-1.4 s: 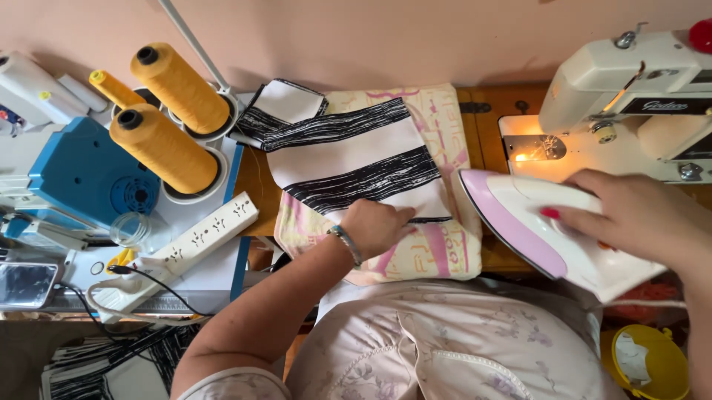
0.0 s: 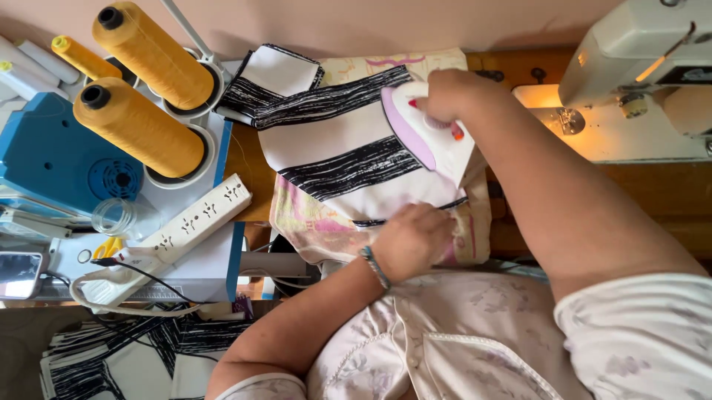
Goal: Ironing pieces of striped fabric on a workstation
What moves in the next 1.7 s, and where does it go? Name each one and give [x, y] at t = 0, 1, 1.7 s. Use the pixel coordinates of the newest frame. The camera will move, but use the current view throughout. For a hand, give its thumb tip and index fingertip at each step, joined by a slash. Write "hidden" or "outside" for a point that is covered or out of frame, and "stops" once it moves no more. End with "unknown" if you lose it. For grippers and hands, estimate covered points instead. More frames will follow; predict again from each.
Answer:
white and lilac clothes iron: [428, 131] [424, 93] [451, 159]
left hand: [451, 236]/[453, 226] [309, 171]/[301, 159] [309, 166]/[294, 154]
right hand: [416, 103]/[438, 98] [413, 60]/[431, 50] [431, 137]/[452, 126]

